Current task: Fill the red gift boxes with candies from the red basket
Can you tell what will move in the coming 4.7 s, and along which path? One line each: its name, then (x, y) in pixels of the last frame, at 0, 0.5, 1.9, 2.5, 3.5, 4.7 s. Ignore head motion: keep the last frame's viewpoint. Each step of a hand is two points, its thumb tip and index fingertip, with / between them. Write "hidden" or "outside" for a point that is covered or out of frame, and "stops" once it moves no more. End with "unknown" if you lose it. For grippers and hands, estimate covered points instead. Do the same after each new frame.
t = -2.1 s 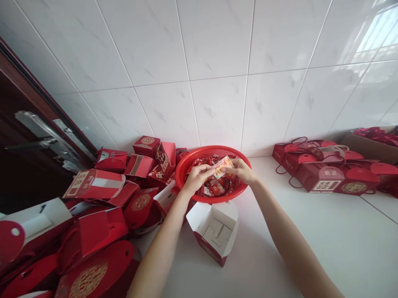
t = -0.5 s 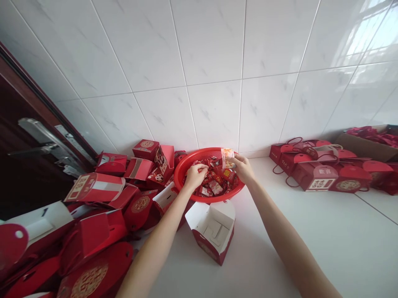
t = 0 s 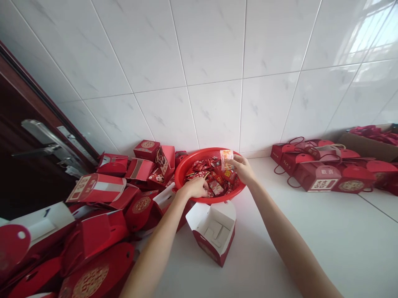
red gift box with round flaps: (212, 232) (212, 232) (212, 232) (212, 232) (215, 237) (232, 251)
orange and white candy packet bunch: (227, 160) (221, 164) (219, 167) (216, 197) (215, 241) hidden
small red and white wrapped candies: (206, 190) (204, 177) (196, 178) (214, 243) (214, 243) hidden
left hand: (207, 197)/(209, 194) (207, 181)/(206, 175) (199, 184)/(200, 174) (207, 206)/(212, 205) (192, 233)/(200, 224) (216, 268)/(219, 231)
right hand: (225, 159)/(224, 159) (221, 164)/(218, 162) (217, 166)/(220, 166) (212, 200)/(211, 200) (214, 207)/(206, 199) (236, 229)/(238, 203)

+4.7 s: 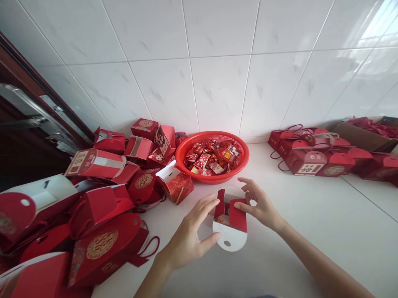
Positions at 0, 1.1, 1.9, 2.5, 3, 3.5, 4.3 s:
red gift box with round flaps: (230, 219) (231, 211) (307, 187) (342, 187) (345, 183) (348, 178) (348, 178)
left hand: (217, 232)/(221, 202) (219, 206)/(220, 197) (226, 216)/(229, 205) (225, 216)/(229, 206) (227, 217)/(231, 210) (164, 202)/(168, 194) unknown
right hand: (235, 202)/(237, 181) (230, 228)/(226, 201) (306, 184)/(303, 172) (336, 185)/(335, 177) unknown

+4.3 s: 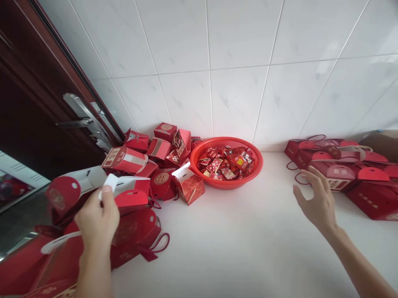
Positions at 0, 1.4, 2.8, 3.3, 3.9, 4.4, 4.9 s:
red gift box with cord handle: hidden (226, 222) (230, 217) (222, 205) (230, 211) stops
right hand: (295, 183)/(298, 171) (225, 235)/(226, 216) (256, 228)/(233, 190) unknown

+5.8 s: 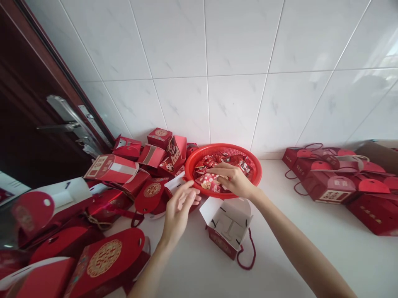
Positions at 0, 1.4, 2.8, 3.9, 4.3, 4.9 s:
red patterned candy packet bunch: (208, 180) (204, 192) stops
left hand: (195, 191)/(195, 182) (202, 192)/(201, 185) stops
right hand: (216, 176)/(205, 175) (218, 182)/(213, 176) (213, 182)/(214, 178) (221, 188)/(220, 179) (221, 186)/(217, 179) (225, 180)/(219, 179)

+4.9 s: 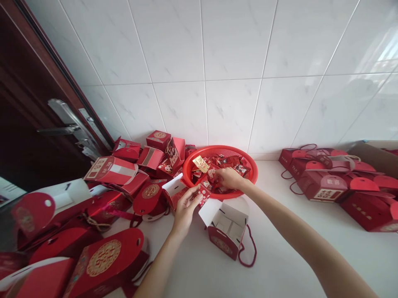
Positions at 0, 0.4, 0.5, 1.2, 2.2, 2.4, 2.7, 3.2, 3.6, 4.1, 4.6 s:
red patterned candy packet bunch: (203, 192) (203, 192) (203, 193) (204, 192) (210, 177) stops
left hand: (202, 193)/(201, 186) (201, 194)/(200, 186) (202, 194)/(200, 186) (202, 193)/(201, 186) (220, 177)/(216, 170) (217, 177)/(215, 169) (215, 176)/(212, 169) (215, 176)/(213, 169) (215, 176)/(213, 170) (216, 178)/(212, 164) (216, 179)/(213, 164)
right hand: (222, 181)/(217, 180) (225, 176)/(218, 173) (224, 183)/(216, 174) (220, 179)/(218, 171) (220, 179)/(220, 170) (224, 171)/(224, 167) (224, 170)/(225, 166) (237, 186)/(228, 185) (224, 170)/(233, 176) (229, 159)/(231, 162) (227, 162)/(229, 165)

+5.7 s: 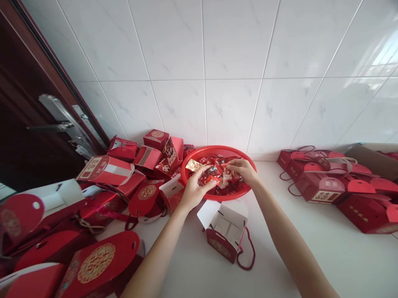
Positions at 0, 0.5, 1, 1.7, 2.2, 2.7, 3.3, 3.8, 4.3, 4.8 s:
red gift box with cord handle: (225, 232) (225, 232) (225, 232) (225, 232) (225, 232) (225, 232) (225, 232) (226, 233) (229, 233) (247, 248)
red patterned candy packet bunch: (211, 175) (211, 175) (210, 175) (211, 176) (222, 215) (218, 207) (229, 216) (229, 234) (229, 234) hidden
red and white candy packet: (227, 175) (228, 172) (226, 171) (230, 170) (236, 193) (233, 205) (230, 232) hidden hidden hidden
left hand: (215, 180)/(211, 166) (215, 181)/(211, 166) (215, 181)/(211, 166) (216, 183)/(212, 167) (222, 226)/(234, 205) (214, 213)/(224, 199) (224, 219)/(233, 199) (214, 235)/(221, 206) (216, 255)/(222, 220) (230, 272)/(238, 260)
right hand: (224, 166)/(226, 168) (227, 164)/(233, 166) (227, 164)/(228, 164) (231, 166)/(229, 166) (230, 190)/(227, 191) (229, 207)/(224, 208) (233, 204)/(230, 204) (238, 223)/(231, 213) (264, 248)/(254, 238) (240, 239)/(241, 233)

